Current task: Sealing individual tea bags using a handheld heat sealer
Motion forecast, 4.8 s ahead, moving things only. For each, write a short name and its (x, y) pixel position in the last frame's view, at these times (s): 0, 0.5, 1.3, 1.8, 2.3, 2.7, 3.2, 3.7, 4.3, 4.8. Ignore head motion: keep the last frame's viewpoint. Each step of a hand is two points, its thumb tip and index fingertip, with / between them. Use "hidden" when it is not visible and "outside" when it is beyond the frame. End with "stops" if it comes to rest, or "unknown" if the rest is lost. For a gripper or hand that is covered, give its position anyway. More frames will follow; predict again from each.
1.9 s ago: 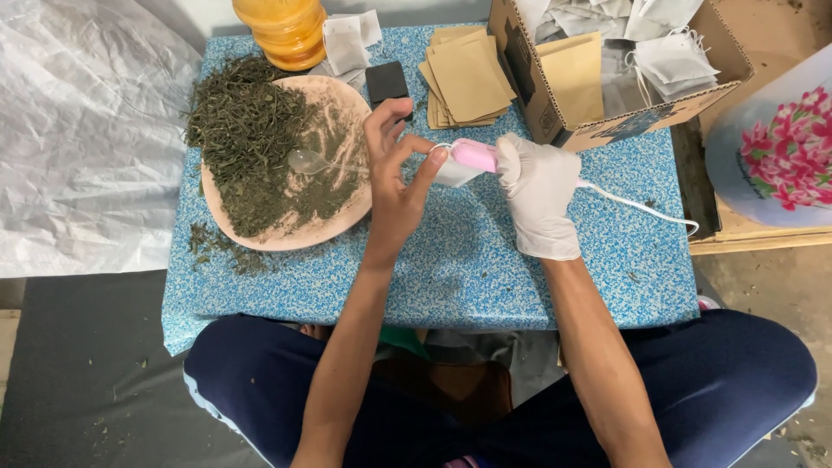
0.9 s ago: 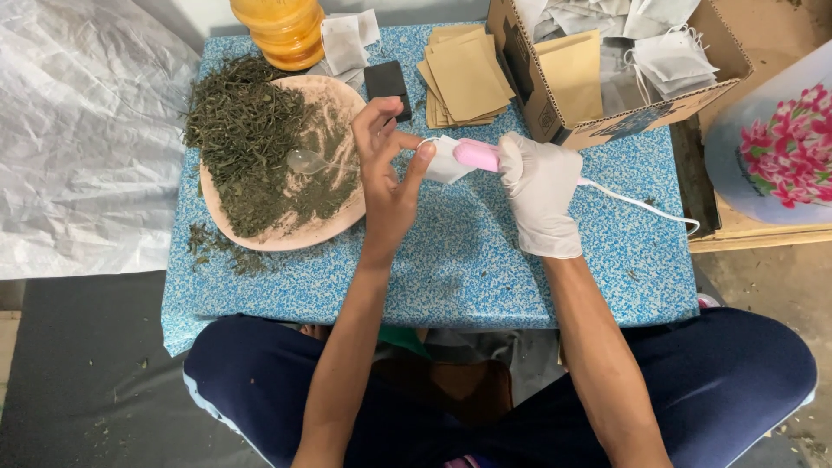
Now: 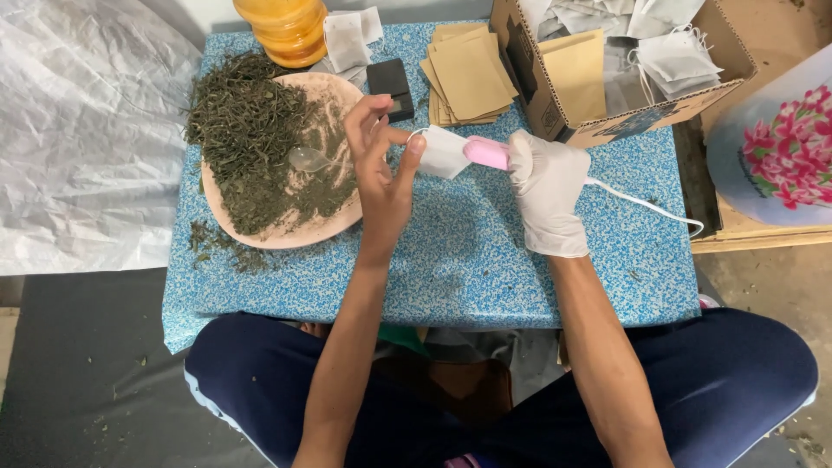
white tea bag with string: (442, 152) (442, 150) (437, 146) (449, 150) (460, 163) (450, 146) (458, 163) (463, 167) stops
left hand: (421, 136)/(420, 150) (418, 136)/(418, 150) (415, 134)/(420, 148) (431, 143)/(437, 142) (448, 148)/(445, 153) (436, 142)/(433, 151) (448, 145)/(440, 154) (453, 150)/(445, 156) (454, 151)/(448, 159) (452, 152)/(453, 157)

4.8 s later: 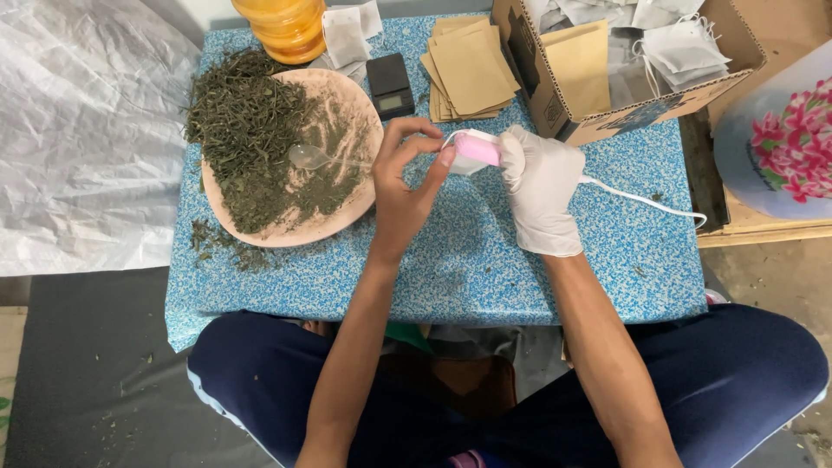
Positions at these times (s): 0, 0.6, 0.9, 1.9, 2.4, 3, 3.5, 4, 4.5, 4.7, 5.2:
white tea bag with string: (464, 165) (471, 170) (472, 171) (472, 170) (472, 170) (471, 168) (463, 162) (460, 158) (448, 165) stops
left hand: (451, 148)/(452, 153) (466, 157)/(457, 171) (466, 156)/(456, 168) (463, 157)/(457, 167) (464, 158)/(458, 165) (463, 156)/(457, 165) (457, 154)/(452, 164) (449, 151)/(449, 150) (441, 144)/(435, 157) (440, 145)/(433, 160) (439, 145)/(428, 160)
right hand: (505, 131)/(513, 164) (508, 132)/(516, 164) (509, 133)/(516, 165) (509, 134)/(517, 162) (511, 133)/(518, 163) (509, 134)/(518, 162) (517, 133)/(521, 164) (506, 141)/(515, 162) (489, 144)/(504, 166) stops

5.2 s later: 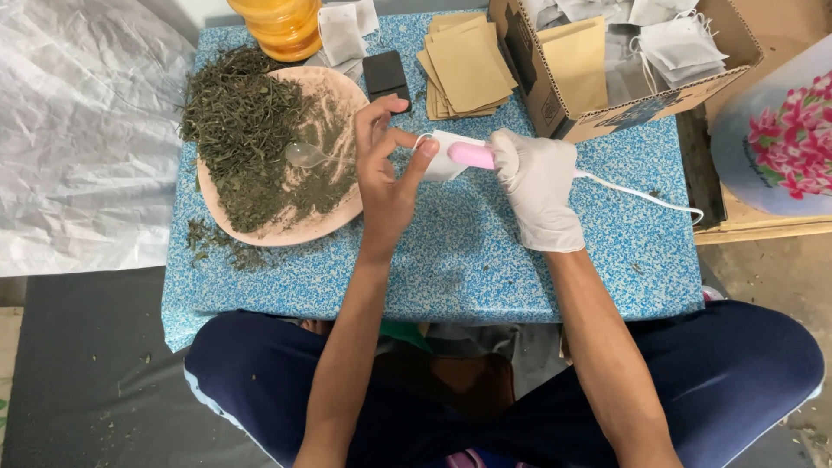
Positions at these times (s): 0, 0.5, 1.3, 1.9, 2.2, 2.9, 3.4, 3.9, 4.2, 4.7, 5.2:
white tea bag with string: (442, 157) (442, 156) (442, 153) (440, 152) (418, 143) (437, 155) (442, 159) (444, 153) (443, 155) (445, 162) (445, 165)
left hand: (435, 142)/(425, 157) (430, 140)/(422, 156) (421, 138)/(414, 153) (420, 138)/(413, 152) (398, 132)/(400, 145) (428, 136)/(429, 142) (435, 141)/(434, 149) (431, 137)/(434, 136) (434, 138)/(435, 136) (438, 142)/(438, 142) (437, 147)/(437, 138)
right hand: (489, 139)/(505, 168) (503, 139)/(504, 170) (504, 138)/(511, 164) (509, 136)/(511, 165) (505, 142)/(509, 163) (456, 161)/(491, 145) (453, 164)/(486, 150) (460, 161)/(493, 149) (455, 165)/(491, 150) stops

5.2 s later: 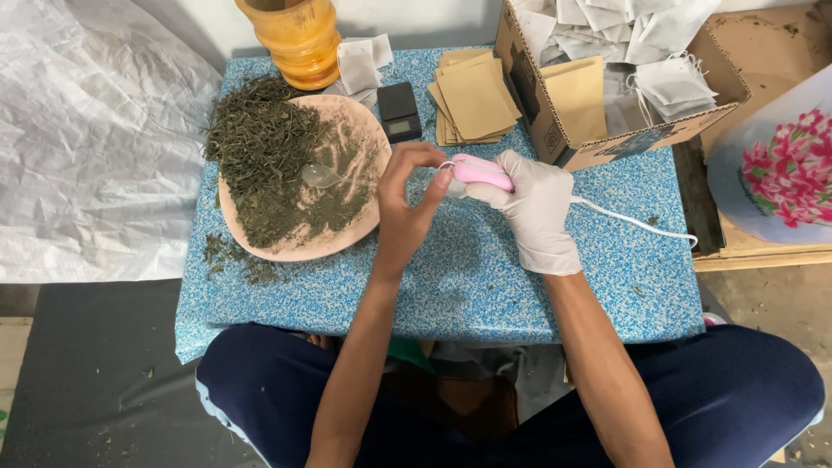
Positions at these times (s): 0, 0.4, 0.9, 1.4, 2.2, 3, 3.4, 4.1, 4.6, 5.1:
left hand: (448, 171)/(448, 163) (464, 181)/(465, 166) (467, 182)/(472, 165) (466, 181)/(471, 166) (468, 182)/(472, 163) (453, 168)/(451, 181) (451, 169)/(449, 181) (450, 170)/(447, 180) (447, 170)/(444, 173) (444, 169)/(441, 171)
right hand: (460, 189)/(497, 179) (458, 192)/(492, 183) (492, 162)/(503, 185) (499, 157)/(505, 187) (502, 157)/(509, 189) (509, 151)/(512, 189) stops

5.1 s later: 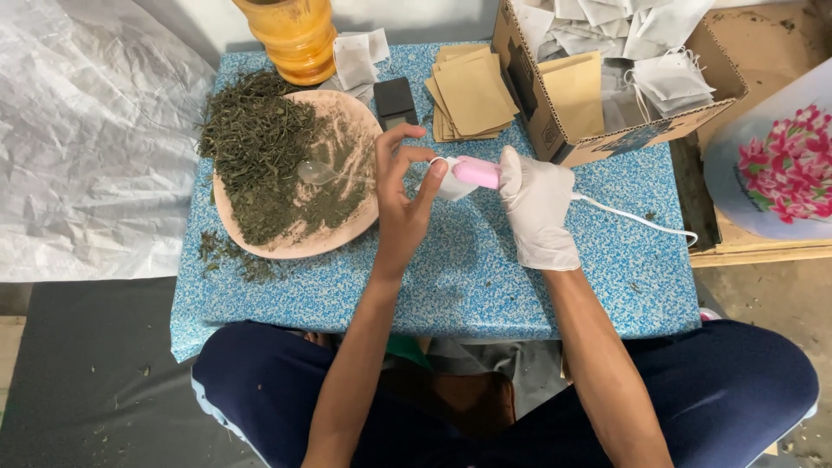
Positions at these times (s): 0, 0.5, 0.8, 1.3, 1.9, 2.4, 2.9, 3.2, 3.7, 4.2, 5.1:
white tea bag with string: (451, 183) (451, 186) (452, 187) (451, 185) (447, 183) (451, 179) (447, 177) (446, 176) (444, 174) (441, 174) (440, 168)
left hand: (442, 164)/(439, 167) (446, 162)/(449, 171) (443, 161)/(445, 172) (440, 160)/(440, 170) (437, 158)/(438, 169) (448, 163)/(441, 177) (443, 162)/(431, 181) (440, 161)/(429, 181) (435, 159)/(423, 183) (433, 160)/(419, 182) (431, 161)/(429, 176)
right hand: (508, 150)/(510, 190) (503, 152)/(508, 190) (499, 151)/(506, 189) (501, 152)/(507, 186) (506, 149)/(509, 185) (516, 149)/(512, 180) (513, 150)/(513, 181) (514, 151)/(511, 180) (514, 148)/(511, 180) (515, 149)/(511, 181) (517, 147)/(519, 175)

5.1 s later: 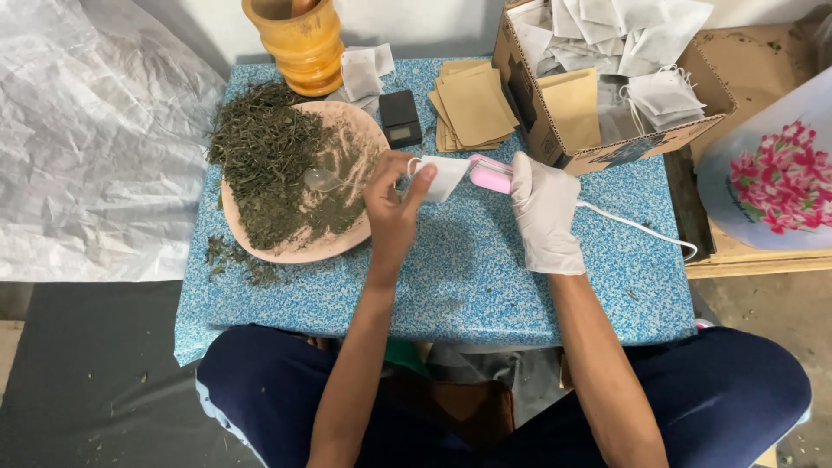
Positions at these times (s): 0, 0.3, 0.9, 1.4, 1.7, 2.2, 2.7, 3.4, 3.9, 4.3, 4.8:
white tea bag with string: (442, 177) (447, 181) (459, 174) (471, 190) stops
left hand: (434, 169)/(432, 184) (443, 171)/(440, 186) (445, 170)/(450, 175) (462, 181)/(461, 182) (464, 183)/(462, 187) (466, 183)/(465, 184) (473, 190)/(468, 186) (473, 186)/(461, 200) stops

